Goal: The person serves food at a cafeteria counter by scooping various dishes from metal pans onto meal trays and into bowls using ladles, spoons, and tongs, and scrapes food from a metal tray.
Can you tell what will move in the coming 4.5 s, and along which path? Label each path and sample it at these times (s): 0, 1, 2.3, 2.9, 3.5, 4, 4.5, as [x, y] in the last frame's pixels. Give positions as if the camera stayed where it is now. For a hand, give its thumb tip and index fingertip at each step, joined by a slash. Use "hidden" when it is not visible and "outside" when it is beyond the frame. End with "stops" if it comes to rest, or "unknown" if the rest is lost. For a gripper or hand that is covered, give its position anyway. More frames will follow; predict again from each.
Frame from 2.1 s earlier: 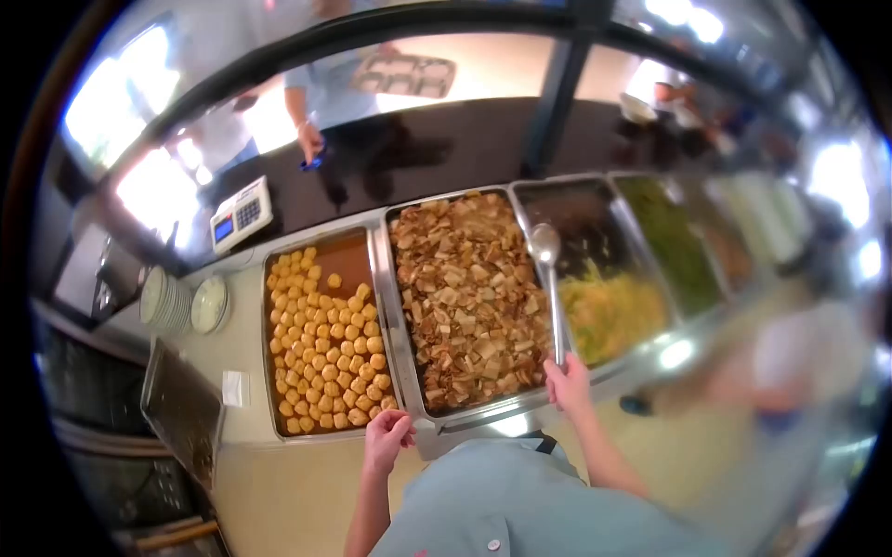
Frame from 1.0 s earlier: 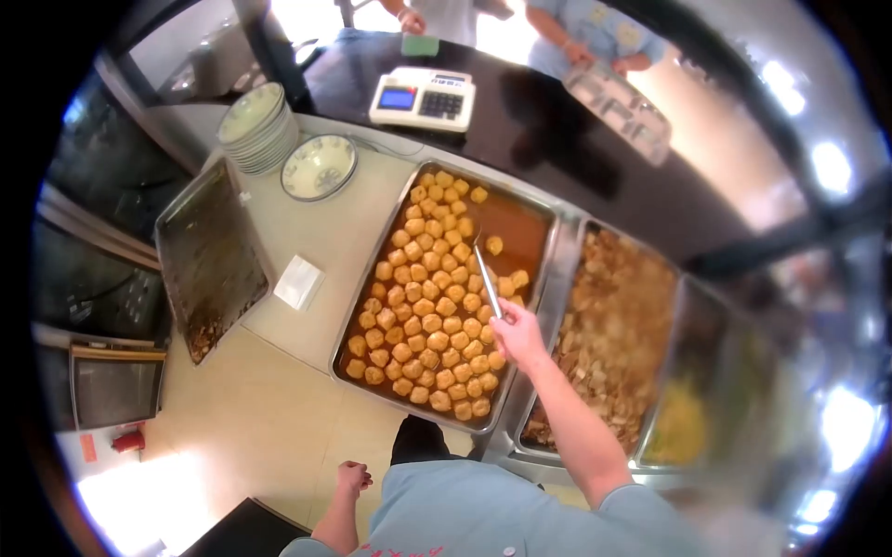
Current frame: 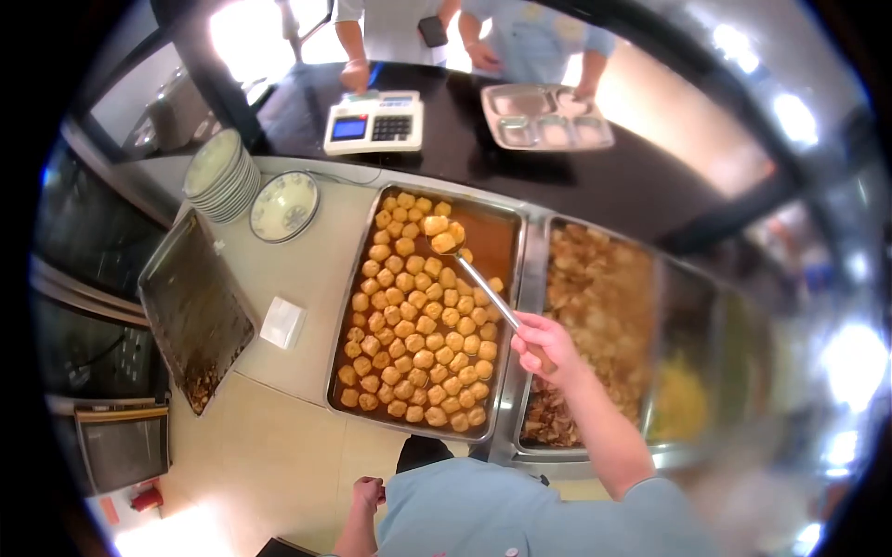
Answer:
long-handled metal ladle: [477, 278] [554, 160] [577, 375] [635, 412] [712, 414] [706, 412] [707, 396]
left hand: [381, 481]/[380, 481] [378, 475]/[377, 474] [385, 453]/[383, 452] [412, 476]/[409, 474] [410, 479]/[408, 481] [491, 499]/[486, 499] [537, 500]/[530, 498]
right hand: [523, 327]/[509, 314] [565, 211]/[568, 188] [562, 447]/[573, 424] [616, 472]/[627, 449] [695, 448]/[704, 436] [717, 443]/[711, 432] [719, 431]/[711, 421]

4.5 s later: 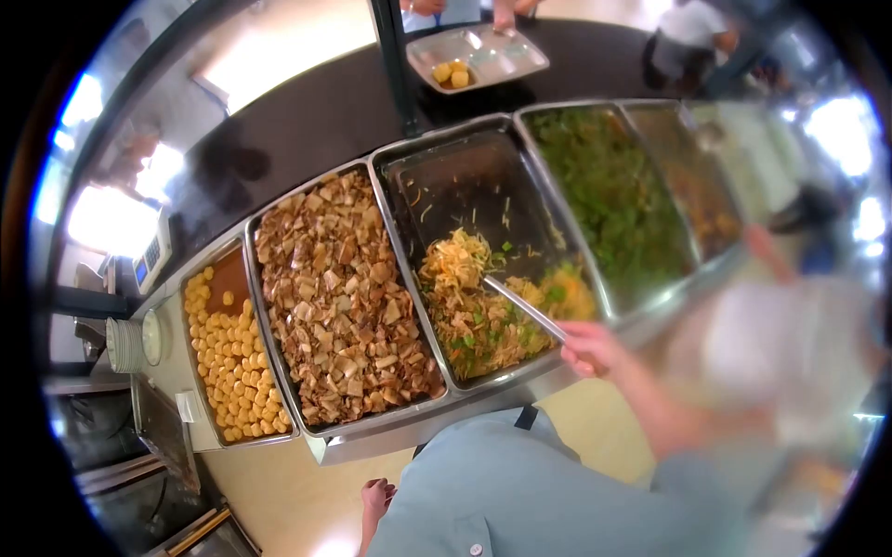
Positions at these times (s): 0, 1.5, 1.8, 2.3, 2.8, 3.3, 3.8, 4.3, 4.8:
long-handled metal ladle: [511, 297] [538, 104] [525, 264] [400, 259] [321, 344] [303, 359] [266, 339] [221, 330] [207, 348]
left hand: [384, 479]/[383, 477] [403, 466]/[404, 466] [406, 475]/[407, 474] [393, 492]/[393, 492] [364, 490]/[364, 490] [328, 477]/[329, 476] [341, 486]/[343, 484] [351, 504]/[353, 503] [350, 500]/[353, 499]
right hand: [569, 341]/[553, 326] [555, 186]/[562, 154] [549, 337]/[550, 307] [447, 323]/[442, 296] [366, 403]/[366, 375] [344, 425]/[343, 395] [312, 397]/[308, 367] [251, 352]/[247, 332] [224, 358]/[227, 351]

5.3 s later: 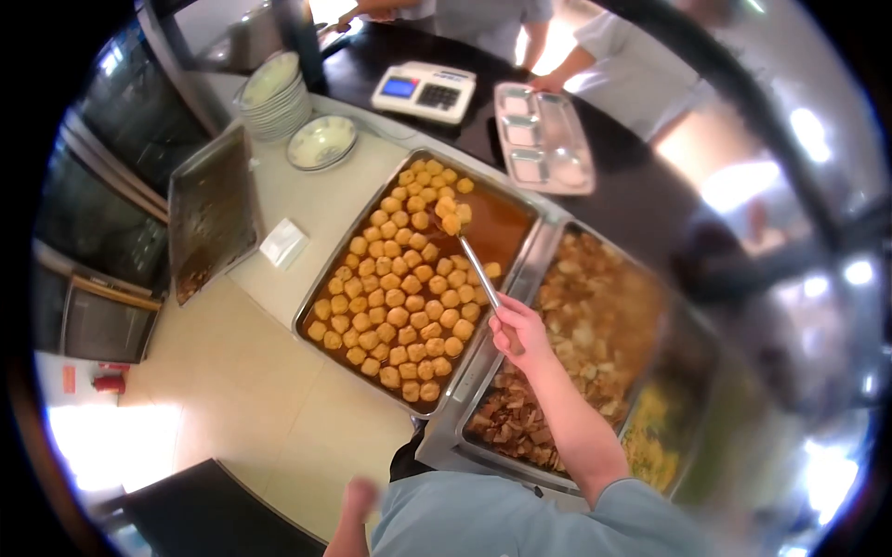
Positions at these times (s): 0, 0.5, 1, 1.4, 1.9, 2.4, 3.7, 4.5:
long-handled metal ladle: [472, 259] [554, 201] [570, 207] [484, 300] [578, 385] [672, 427] [658, 467] [676, 501]
left hand: [371, 485]/[372, 485] [377, 471]/[376, 470] [373, 477]/[372, 476] [374, 471]/[374, 469] [370, 460]/[369, 461] [419, 482]/[419, 479] [420, 481]/[418, 479] [426, 479]/[424, 481]
right hand: [502, 309]/[493, 294] [570, 239]/[567, 229] [569, 271]/[576, 243] [506, 373]/[508, 341] [556, 456]/[568, 432] [640, 480]/[652, 465] [641, 516]/[653, 501] [654, 536]/[663, 527]

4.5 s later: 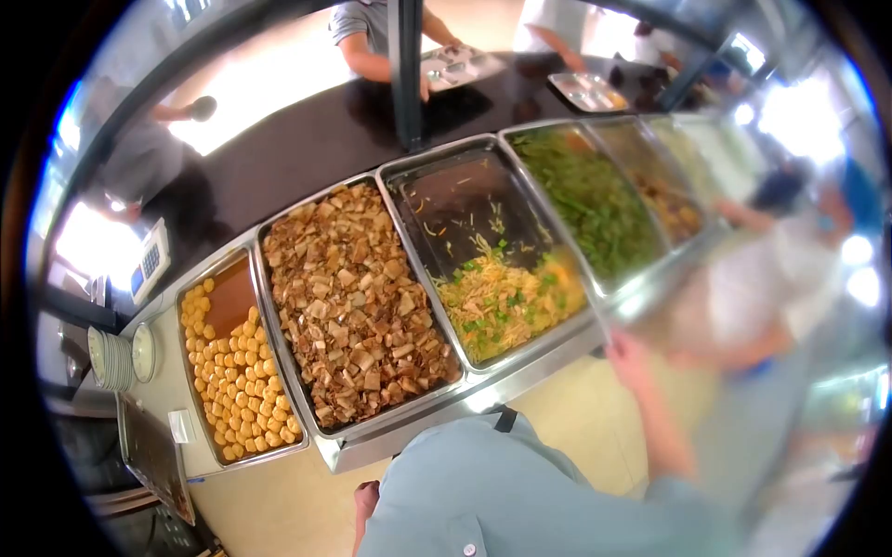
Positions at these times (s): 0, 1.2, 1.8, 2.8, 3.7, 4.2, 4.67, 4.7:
long-handled metal ladle: [591, 297] [536, 270] [500, 143] [526, 291] [535, 122] [545, 166] [629, 180] [631, 173]
left hand: [373, 481]/[376, 483] [395, 471]/[394, 470] [412, 476]/[411, 476] [412, 471]/[412, 471] [472, 459]/[469, 460] [474, 463]/[472, 463] [455, 454]/[453, 453] [454, 454]/[452, 453]
right hand: [610, 348]/[612, 330] [591, 300]/[577, 301] [522, 173]/[519, 169] [563, 349]/[560, 329] [558, 153]/[551, 148] [571, 211]/[569, 194] [645, 220]/[643, 210] [648, 212]/[646, 203]

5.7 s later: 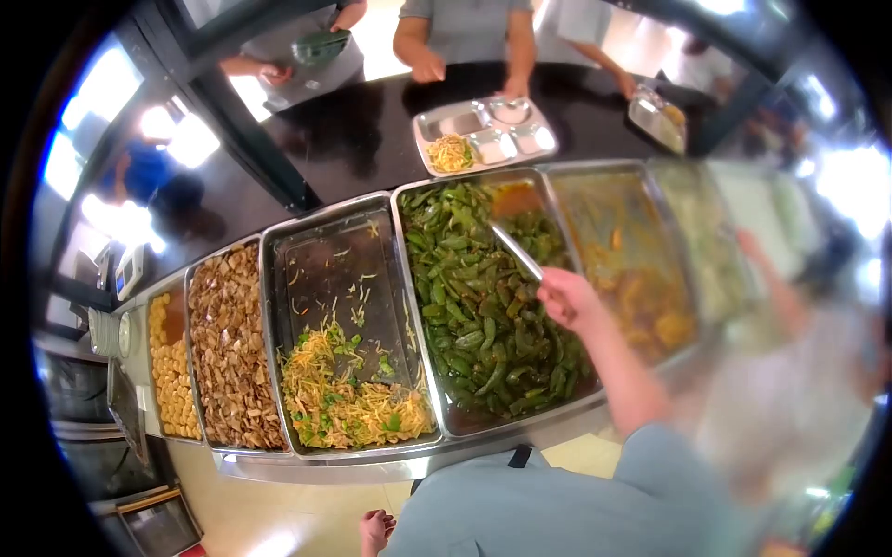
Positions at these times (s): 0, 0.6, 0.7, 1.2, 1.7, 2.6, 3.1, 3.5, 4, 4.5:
long-handled metal ladle: [507, 242] [520, 172] [518, 170] [535, 178] [469, 236] [518, 158] [428, 242] [334, 331] [333, 390] [307, 422]
left hand: [382, 511]/[382, 509] [389, 505]/[388, 505] [389, 504]/[388, 505] [383, 506]/[384, 505] [381, 508]/[382, 507] [388, 500]/[388, 500] [381, 503]/[382, 503] [345, 513]/[346, 513] [310, 519]/[313, 518] [311, 520]/[314, 519]
right hand: [549, 277]/[536, 273] [544, 209]/[538, 208] [536, 213]/[537, 205] [554, 248]/[560, 226] [500, 275]/[494, 271] [542, 219]/[543, 198] [465, 317]/[466, 296] [376, 390]/[379, 367] [381, 455]/[375, 428] [342, 454]/[345, 446]

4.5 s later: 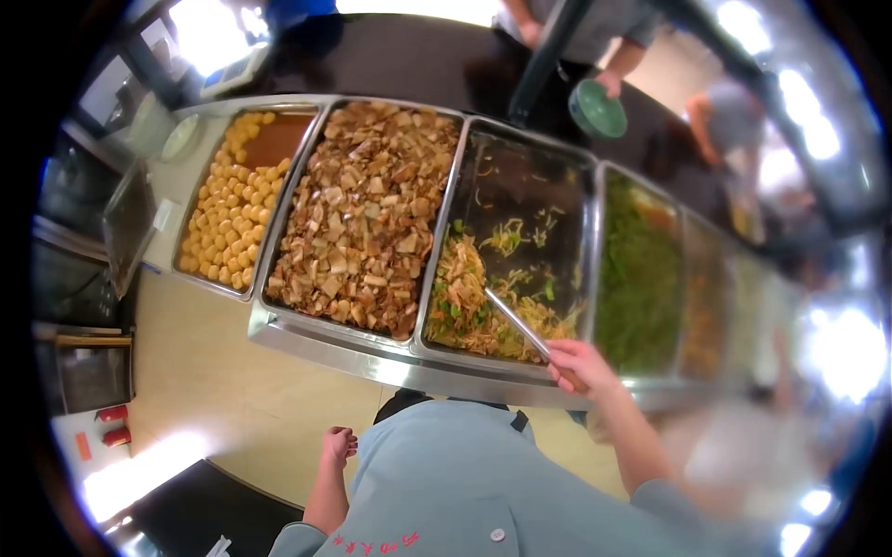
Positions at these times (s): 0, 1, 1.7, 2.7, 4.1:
long-handled metal ladle: [505, 311] [614, 214] [628, 167] [643, 260] [686, 236]
left hand: [350, 430]/[351, 430] [372, 424]/[371, 424] [370, 422]/[371, 422] [357, 422]/[357, 421] [425, 429]/[424, 427]
right hand: [550, 351]/[540, 346] [656, 271]/[639, 260] [633, 234]/[643, 213] [634, 322]/[643, 305] [707, 284]/[697, 276]

